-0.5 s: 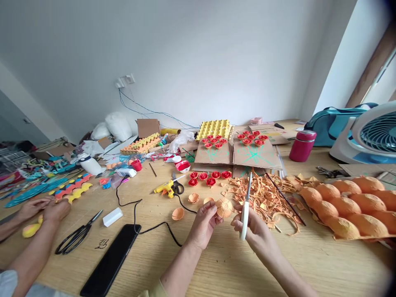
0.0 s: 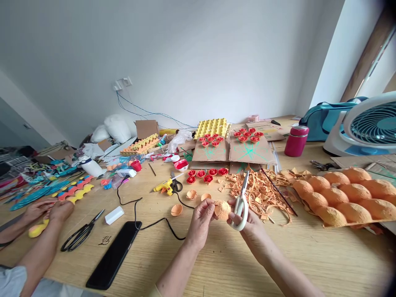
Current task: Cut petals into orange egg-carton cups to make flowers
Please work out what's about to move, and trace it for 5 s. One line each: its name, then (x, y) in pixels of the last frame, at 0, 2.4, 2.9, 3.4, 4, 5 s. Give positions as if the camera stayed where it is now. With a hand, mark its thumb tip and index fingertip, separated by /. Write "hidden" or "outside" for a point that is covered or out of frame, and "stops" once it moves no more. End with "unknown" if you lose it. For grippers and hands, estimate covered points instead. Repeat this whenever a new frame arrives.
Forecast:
white-handled scissors: (241, 201) hidden hidden hidden (233, 210) (222, 239)
orange egg-carton cup: (222, 210) (203, 189) stops
orange egg-carton cup: (206, 197) (206, 197) (206, 197) (207, 198) (199, 187) (183, 186)
left hand: (214, 205)/(216, 207) (180, 203)/(181, 205) (203, 206)/(203, 198) (205, 204)/(205, 205) (197, 190)/(196, 191) (178, 189)/(179, 191)

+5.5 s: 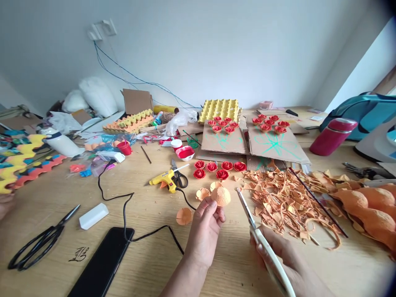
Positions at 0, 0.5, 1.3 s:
orange egg-carton cup: (221, 196) (224, 197) (242, 207)
left hand: (217, 202)/(214, 202) (220, 203)/(218, 205) (242, 220)/(240, 218)

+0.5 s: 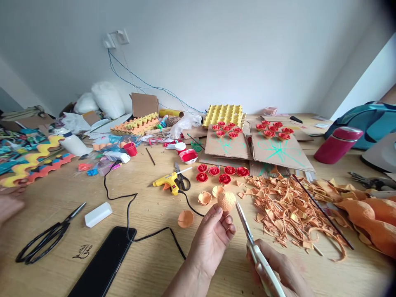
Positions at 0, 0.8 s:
orange egg-carton cup: (226, 201) (244, 212)
left hand: (222, 207)/(220, 209) (244, 225)/(242, 223)

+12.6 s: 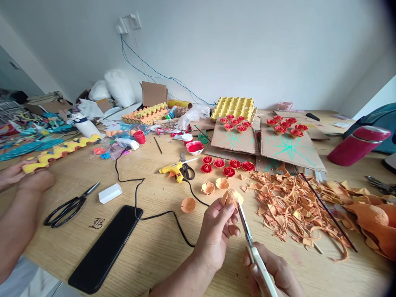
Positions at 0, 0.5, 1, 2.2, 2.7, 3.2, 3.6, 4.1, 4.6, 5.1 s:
left hand: (234, 204)/(234, 206) (236, 204)/(235, 206) (234, 203)/(236, 208) (234, 202)/(235, 205) (240, 204)/(238, 208) (242, 208)/(240, 212) stops

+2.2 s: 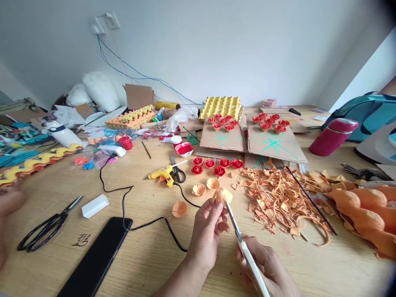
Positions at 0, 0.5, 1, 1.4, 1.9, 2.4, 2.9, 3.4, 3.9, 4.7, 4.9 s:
white-handled scissors: (241, 242) (246, 247) stops
orange egg-carton cup: (222, 197) (223, 200) (225, 203) (225, 203) (225, 203) (226, 204) (226, 204) (225, 205) (223, 204) (223, 206) (223, 202)
left hand: (222, 203)/(224, 206) (228, 205)/(227, 209) (231, 209)/(229, 213) (232, 209)/(230, 215) (232, 209)/(230, 216) (231, 210)/(230, 215) (230, 210)/(230, 216) (231, 210)/(230, 216) (230, 209)/(229, 213) (238, 217)/(231, 216) (231, 210)/(229, 213)
right hand: (237, 256)/(242, 273) (243, 260)/(243, 271) (246, 262)/(244, 272) (247, 265)/(247, 275) (247, 265)/(247, 274) (247, 264)/(243, 271) (247, 265)/(243, 273) (246, 266)/(244, 274) (244, 260)/(246, 274) stops

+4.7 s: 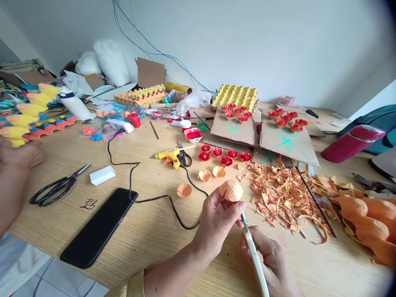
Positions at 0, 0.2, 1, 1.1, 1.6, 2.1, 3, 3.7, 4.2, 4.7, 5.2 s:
left hand: (248, 203)/(239, 201) (242, 195)/(237, 198) (227, 193)/(228, 191) (226, 191)/(226, 192) (233, 191)/(230, 196) (233, 192)/(231, 197) (236, 194)/(234, 199) (235, 193)/(233, 197) (236, 193)/(234, 195) (244, 198)/(236, 201) (240, 194)/(234, 197)
right hand: (243, 243)/(246, 257) (243, 243)/(244, 255) (248, 247)/(241, 254) (247, 249)/(239, 254) (240, 246)/(243, 254) (247, 248)/(241, 252) (248, 247)/(239, 250) (245, 246)/(244, 256) (243, 242)/(244, 257) (239, 242)/(244, 259) (238, 242)/(242, 255)

